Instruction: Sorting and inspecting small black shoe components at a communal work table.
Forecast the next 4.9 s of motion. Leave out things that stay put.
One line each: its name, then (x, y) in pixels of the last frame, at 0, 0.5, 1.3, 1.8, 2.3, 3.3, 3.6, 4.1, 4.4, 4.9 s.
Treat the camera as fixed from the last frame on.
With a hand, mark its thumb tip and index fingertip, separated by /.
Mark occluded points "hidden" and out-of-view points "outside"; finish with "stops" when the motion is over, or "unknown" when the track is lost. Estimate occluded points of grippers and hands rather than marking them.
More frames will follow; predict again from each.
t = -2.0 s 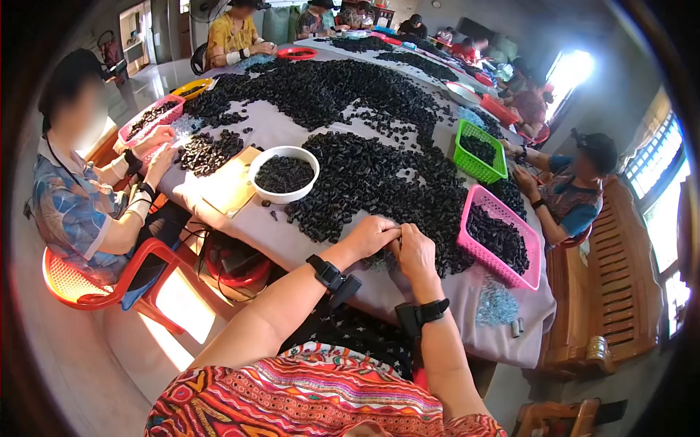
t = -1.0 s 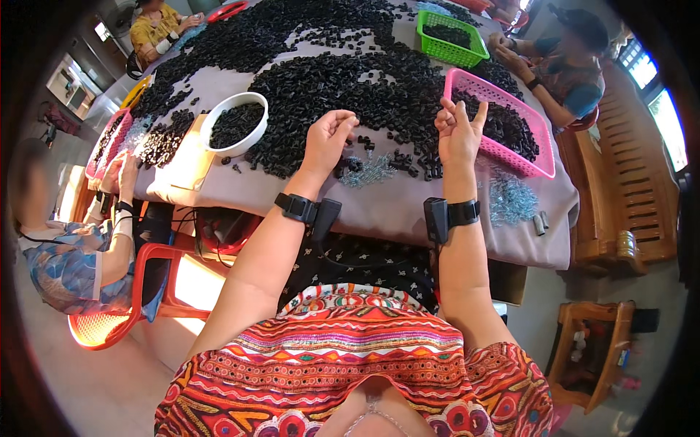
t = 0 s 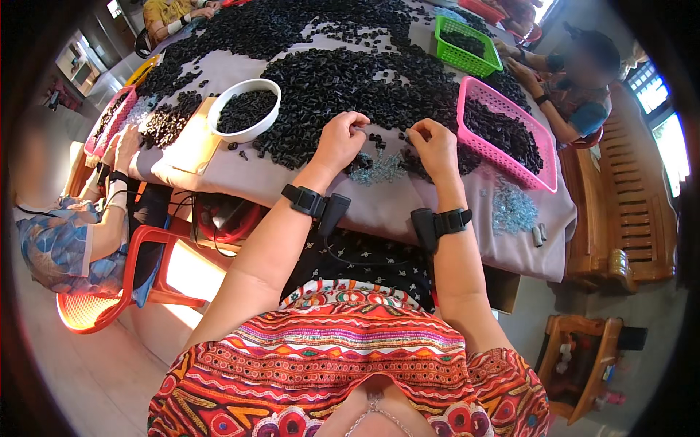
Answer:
small black plastic piece: hidden (370, 138) (380, 136) (379, 138) (371, 136) (385, 133) stops
left hand: (362, 130)/(366, 121) (366, 143)/(371, 132) (375, 143)/(374, 137) (372, 149)/(379, 139) (368, 144)/(373, 128) (384, 142)/(384, 137) stops
right hand: (412, 133)/(414, 131) (392, 161)/(392, 155) (401, 142)/(395, 131) (407, 139)/(404, 125) (380, 156)/(382, 148) (390, 133)/(389, 122) (390, 133)/(387, 122) (388, 138)/(383, 126) (389, 140)/(383, 128) (387, 132)/(382, 127)

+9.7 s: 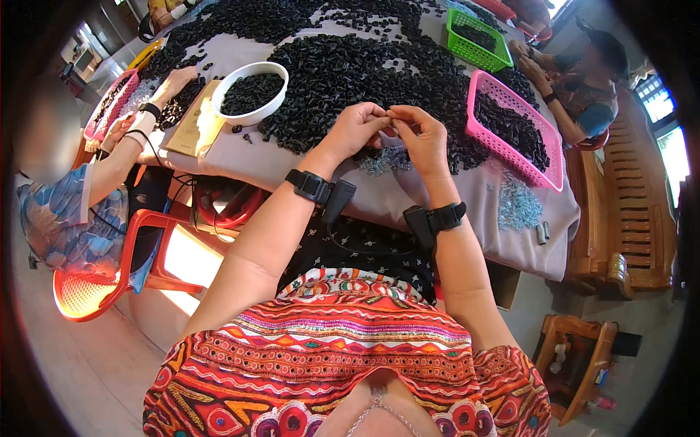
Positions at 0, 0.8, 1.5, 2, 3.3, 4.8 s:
left hand: (388, 119)/(390, 120) (385, 118)/(385, 115) (390, 126)/(392, 122) (394, 126)/(396, 124) (388, 114)/(388, 124) (369, 115)/(372, 105)
right hand: (397, 121)/(393, 108) (402, 137)/(401, 132) (402, 125)/(393, 113) (400, 122)/(398, 105) (381, 124)/(393, 114) (424, 111)/(425, 111)

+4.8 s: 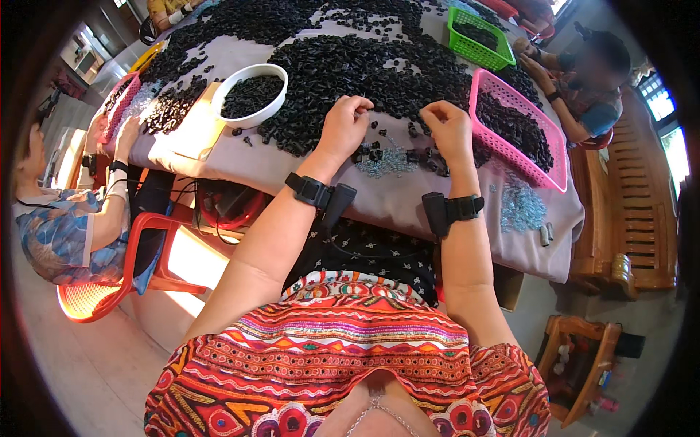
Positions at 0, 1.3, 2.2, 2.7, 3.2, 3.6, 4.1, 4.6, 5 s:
small black plastic piece: hidden hidden hidden (367, 110) (388, 111) (392, 116) (386, 112) stops
left hand: (371, 116)/(373, 106) (358, 110)/(355, 99) (350, 108)/(353, 101) (368, 115)/(370, 106) (383, 111)/(387, 107) (388, 118)/(392, 117) (384, 113)/(383, 112) (379, 112)/(378, 110) (379, 112)/(379, 108)
right hand: (426, 111)/(427, 112) (399, 130)/(397, 125) (400, 122)/(399, 120) (399, 120)/(399, 114) (396, 119)/(395, 109) (398, 116)/(395, 109) (401, 117)/(399, 110) (391, 133)/(393, 127) (388, 139)/(390, 130)

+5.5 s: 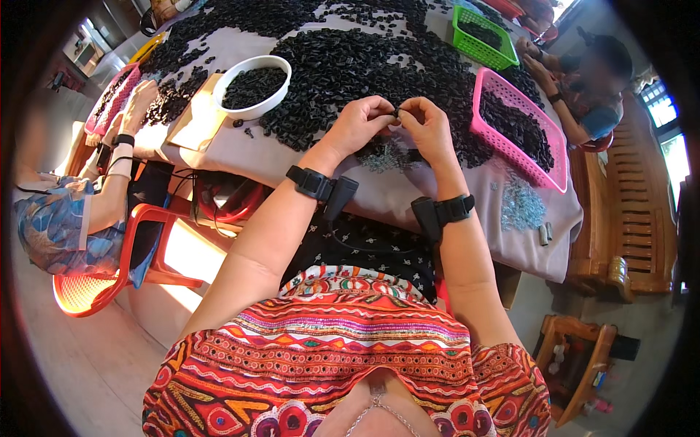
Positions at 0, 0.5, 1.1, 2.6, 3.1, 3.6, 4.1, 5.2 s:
small black plastic piece: hidden hidden hidden hidden (372, 112) (372, 113) (378, 116) (392, 111)
left hand: (393, 118)/(394, 115) (392, 123)/(394, 118) (389, 116)/(392, 116) (374, 97)/(374, 99) (374, 118)/(377, 109) (375, 118)/(377, 111) (378, 122)/(381, 113) (389, 116)/(393, 109)
right hand: (399, 112)/(400, 110) (401, 118)/(402, 113) (396, 120)/(395, 109) (460, 93)/(472, 88) (441, 96)/(440, 94) (393, 135)/(396, 127) (398, 127)/(398, 120) (399, 112)/(398, 110)

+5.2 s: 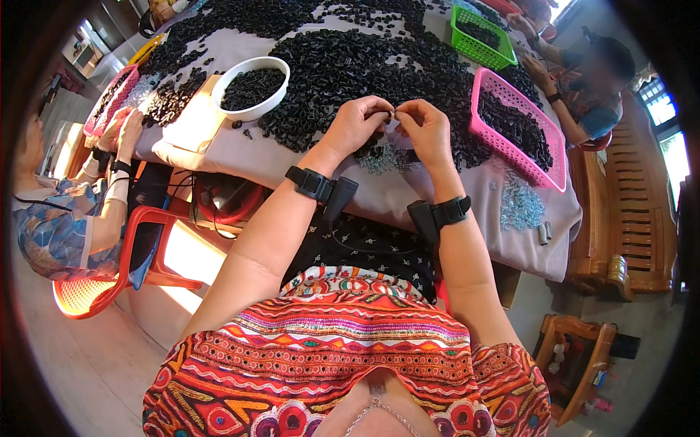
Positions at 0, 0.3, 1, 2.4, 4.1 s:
right hand: (399, 114)/(398, 112) (397, 116)/(396, 114) (398, 112)/(398, 103) (397, 113)/(394, 107) (386, 126)/(394, 109)

